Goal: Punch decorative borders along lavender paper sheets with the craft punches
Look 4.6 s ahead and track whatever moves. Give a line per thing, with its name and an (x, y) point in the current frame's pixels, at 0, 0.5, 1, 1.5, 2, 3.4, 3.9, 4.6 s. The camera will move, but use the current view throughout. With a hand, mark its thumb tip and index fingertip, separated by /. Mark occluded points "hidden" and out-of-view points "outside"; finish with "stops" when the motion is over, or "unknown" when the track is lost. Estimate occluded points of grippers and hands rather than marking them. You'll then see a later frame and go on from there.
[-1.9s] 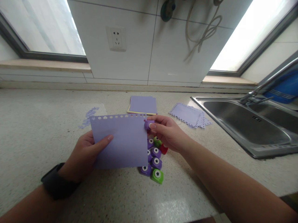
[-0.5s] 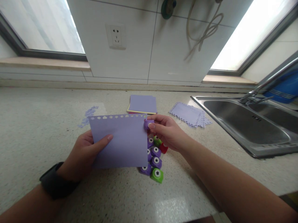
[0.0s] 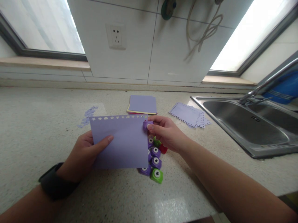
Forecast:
lavender paper sheet with punched border: (120, 142) (121, 143) (121, 143) (121, 143) (121, 144) (123, 147) (122, 143) (120, 140)
purple craft punch: (148, 126) (147, 126) (147, 126) (147, 127) (148, 128) (152, 131) (156, 120) (155, 118)
left hand: (114, 136)/(115, 130) (114, 138)/(115, 131) (115, 139)/(115, 131) (115, 139)/(115, 131) (115, 138)/(116, 131) (116, 141)/(118, 135) (117, 137)/(116, 132) (116, 134)/(115, 131)
right hand: (146, 127)/(145, 123) (145, 127)/(144, 124) (145, 128)/(144, 125) (145, 129)/(145, 126) (145, 133)/(146, 127) (146, 136)/(152, 129) (153, 120)/(152, 119) (152, 117)/(151, 118)

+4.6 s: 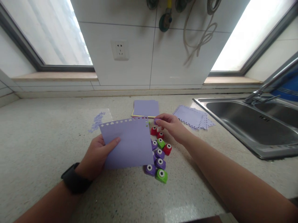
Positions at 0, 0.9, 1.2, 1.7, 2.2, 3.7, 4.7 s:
lavender paper sheet with punched border: (127, 143) (127, 141) (126, 141) (121, 137) (109, 128) (120, 133) (126, 139)
purple craft punch: (157, 121) (158, 125) (157, 127) stops
purple craft punch: (154, 144) (154, 144) (154, 144) (154, 144) (154, 144) (165, 111) (156, 117)
left hand: (122, 137)/(122, 134) (121, 136)/(120, 133) (121, 136)/(120, 133) (117, 134)/(115, 130) (108, 129)/(105, 126) (109, 131)/(109, 128) (114, 131)/(116, 128)
right hand: (154, 121)/(154, 122) (156, 122)/(156, 126) (155, 124)/(157, 130) (160, 118)/(158, 118) (156, 131)/(154, 129) (166, 111)/(162, 105) (156, 120)/(154, 115)

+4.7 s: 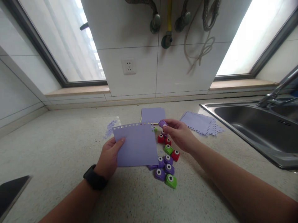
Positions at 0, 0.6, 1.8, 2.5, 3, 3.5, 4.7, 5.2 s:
purple craft punch: (163, 125) (158, 137) (162, 126) (160, 132) (159, 132) (159, 132) (158, 133) (157, 134)
left hand: (126, 138)/(127, 135) (123, 136)/(125, 133) (132, 143)/(131, 140) (133, 144)/(132, 141) (135, 145)/(133, 141) (134, 146)/(133, 142) stops
right hand: (162, 127)/(161, 122) (158, 145)/(155, 135) (164, 129)/(163, 124) (159, 135)/(158, 128) (158, 135)/(154, 127) (158, 135)/(155, 127) (157, 137)/(154, 129) (157, 138)/(154, 129)

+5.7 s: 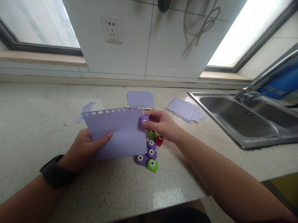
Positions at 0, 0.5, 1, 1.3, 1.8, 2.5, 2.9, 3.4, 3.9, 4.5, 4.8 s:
lavender paper sheet with punched border: (117, 133) (118, 136) (118, 137) (118, 137) (118, 136) (119, 131) (116, 126) (111, 116) stops
purple craft punch: (143, 121) (146, 124) (147, 125) (147, 126) (148, 125) (151, 112) (147, 117) (144, 127) (144, 132) stops
left hand: (113, 133)/(113, 127) (113, 136)/(113, 129) (113, 136)/(115, 128) (114, 136)/(116, 129) (114, 136)/(115, 130) (112, 130)/(113, 127) (109, 125)/(110, 121) (103, 120)/(105, 115) stops
right hand: (141, 126)/(139, 119) (142, 131)/(146, 125) (141, 133)/(149, 126) (141, 133)/(150, 127) (143, 132)/(149, 126) (150, 110)/(147, 113) (145, 116)/(145, 117) (140, 130)/(141, 127) (140, 130)/(143, 132) (141, 127)/(142, 130) (142, 128)/(141, 129)

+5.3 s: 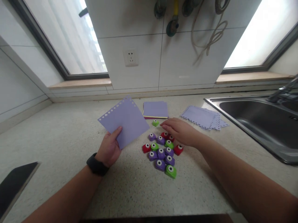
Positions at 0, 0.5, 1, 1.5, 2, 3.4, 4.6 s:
lavender paper sheet with punched border: (124, 122) (128, 125) (131, 128) (132, 128) (133, 128) (137, 132) (135, 131)
red craft punch: (165, 135) (165, 135) (166, 135) (174, 113) (177, 112) (174, 119) (176, 118)
left hand: (124, 127)/(124, 121) (126, 129)/(126, 122) (128, 131)/(128, 125) (129, 131)/(129, 125) (129, 130)/(129, 126) (132, 133)/(132, 129) (131, 132)/(131, 129)
right hand: (163, 127)/(162, 130) (167, 133)/(164, 131) (164, 136)/(163, 136) (175, 109)/(178, 114) (173, 116)/(173, 111) (166, 128)/(165, 118) (165, 124)/(168, 120)

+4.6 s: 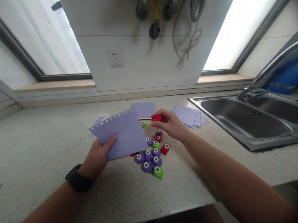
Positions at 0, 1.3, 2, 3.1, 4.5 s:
lavender paper sheet with punched border: (121, 134) (123, 135) (125, 141) (120, 143) (122, 137)
red craft punch: (157, 118) (154, 121) (154, 119) (153, 125) (147, 126)
left hand: (116, 135)/(116, 132) (118, 137)/(118, 134) (120, 140)/(119, 137) (115, 139)/(118, 137) (117, 139)/(116, 138)
right hand: (149, 125)/(153, 120) (150, 129)/(153, 117) (151, 130)/(155, 115) (153, 138)/(155, 120) (146, 131)/(145, 123)

